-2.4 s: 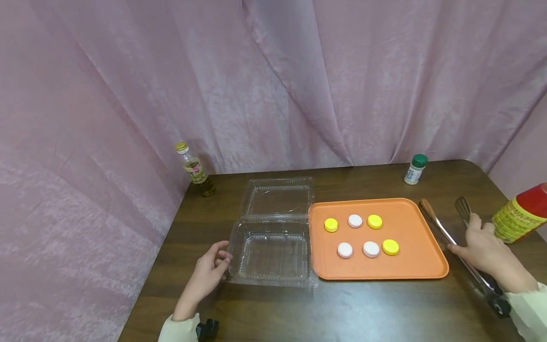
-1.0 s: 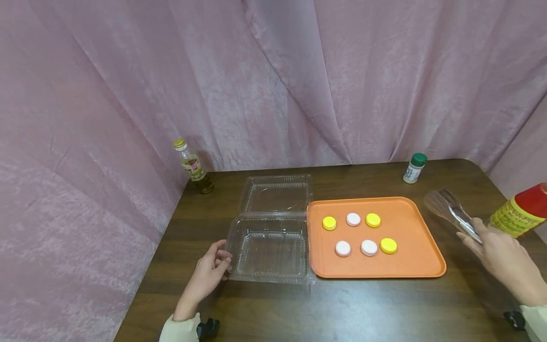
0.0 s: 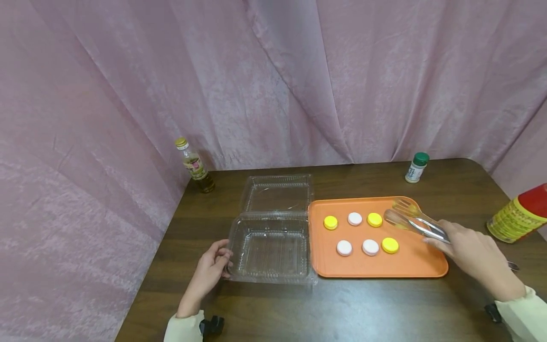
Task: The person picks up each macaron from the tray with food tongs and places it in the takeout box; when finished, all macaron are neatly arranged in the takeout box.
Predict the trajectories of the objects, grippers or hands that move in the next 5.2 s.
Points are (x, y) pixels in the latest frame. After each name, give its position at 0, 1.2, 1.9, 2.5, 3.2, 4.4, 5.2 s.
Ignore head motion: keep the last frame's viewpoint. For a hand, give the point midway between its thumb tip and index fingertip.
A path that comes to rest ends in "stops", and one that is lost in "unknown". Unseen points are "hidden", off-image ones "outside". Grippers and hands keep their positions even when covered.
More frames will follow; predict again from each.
metal food tongs: (439, 235) (420, 229) (394, 214) (362, 208) (319, 216) (289, 233) (301, 230)
yellow macaron: (374, 219) (371, 216) (345, 205) (313, 204) (273, 218) (256, 241) (255, 241)
right hand: (426, 234) (408, 232) (382, 217) (351, 214) (309, 220) (284, 240) (294, 232)

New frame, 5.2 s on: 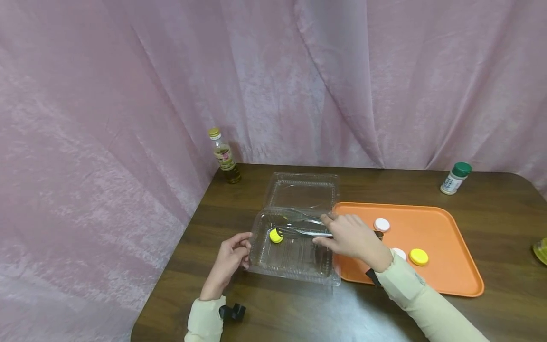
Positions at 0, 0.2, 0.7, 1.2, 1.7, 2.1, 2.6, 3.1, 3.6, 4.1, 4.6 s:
metal food tongs: (324, 228) (334, 226) (359, 222) (384, 226) (409, 234) (422, 240) (424, 241) (417, 235) (404, 229) (385, 223) (365, 220)
pale pink macaron: (381, 225) (381, 225) (381, 225) (381, 225) (381, 225) (381, 225) (383, 224) (377, 219) (364, 212) (346, 208) (326, 205)
right hand: (316, 230) (324, 227) (351, 224) (374, 227) (399, 235) (410, 241) (414, 242) (408, 241) (394, 235) (376, 226) (355, 222)

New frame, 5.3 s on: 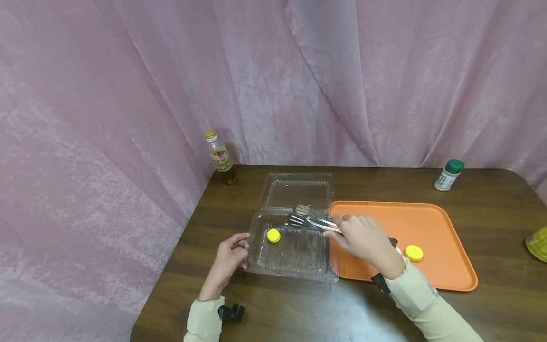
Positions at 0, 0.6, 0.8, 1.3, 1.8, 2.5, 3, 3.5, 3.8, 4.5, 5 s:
metal food tongs: (336, 226) (326, 232) (326, 232) (326, 232) (331, 227) (352, 216) (377, 213) (390, 216) (393, 220) (397, 227) (397, 230)
pale pink macaron: (297, 219) (293, 232) stops
right hand: (327, 229) (318, 236) (318, 238) (318, 237) (320, 226) (342, 217) (364, 214) (377, 216) (379, 218) (383, 231) (383, 238)

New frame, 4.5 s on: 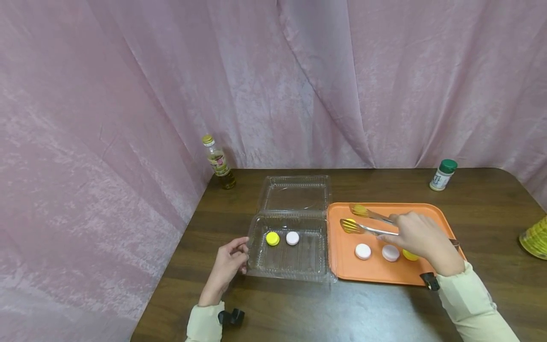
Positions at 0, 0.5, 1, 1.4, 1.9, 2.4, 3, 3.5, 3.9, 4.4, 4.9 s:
metal food tongs: (394, 227) (394, 229) (395, 229) (393, 225) (388, 221) (368, 224) (356, 231) (347, 232) (342, 231) (339, 234) (344, 230)
yellow macaron: (350, 226) (349, 224) (350, 222) (347, 218) (340, 212) (321, 216) (312, 229) (308, 237) stops
right hand: (380, 231) (380, 238) (380, 234) (381, 233) (374, 229) (356, 231) (346, 239) (339, 240) (335, 240) (334, 244) (335, 239)

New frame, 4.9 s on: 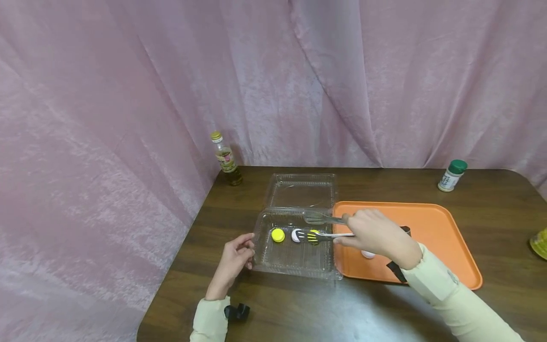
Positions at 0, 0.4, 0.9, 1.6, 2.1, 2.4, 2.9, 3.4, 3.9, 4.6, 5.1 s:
metal food tongs: (350, 228) (358, 232) (378, 232) (409, 241) (432, 253) (446, 258) (466, 271) (474, 278) (473, 276) (459, 258) (429, 240)
yellow macaron: (418, 252) (418, 252) (418, 252) (418, 252) (418, 252) (418, 252) (418, 252) (418, 252) (419, 250) (402, 233) (376, 222)
right hand: (341, 237) (352, 239) (365, 238) (396, 244) (419, 252) (430, 256) (450, 268) (460, 276) (459, 277) (447, 264) (422, 248)

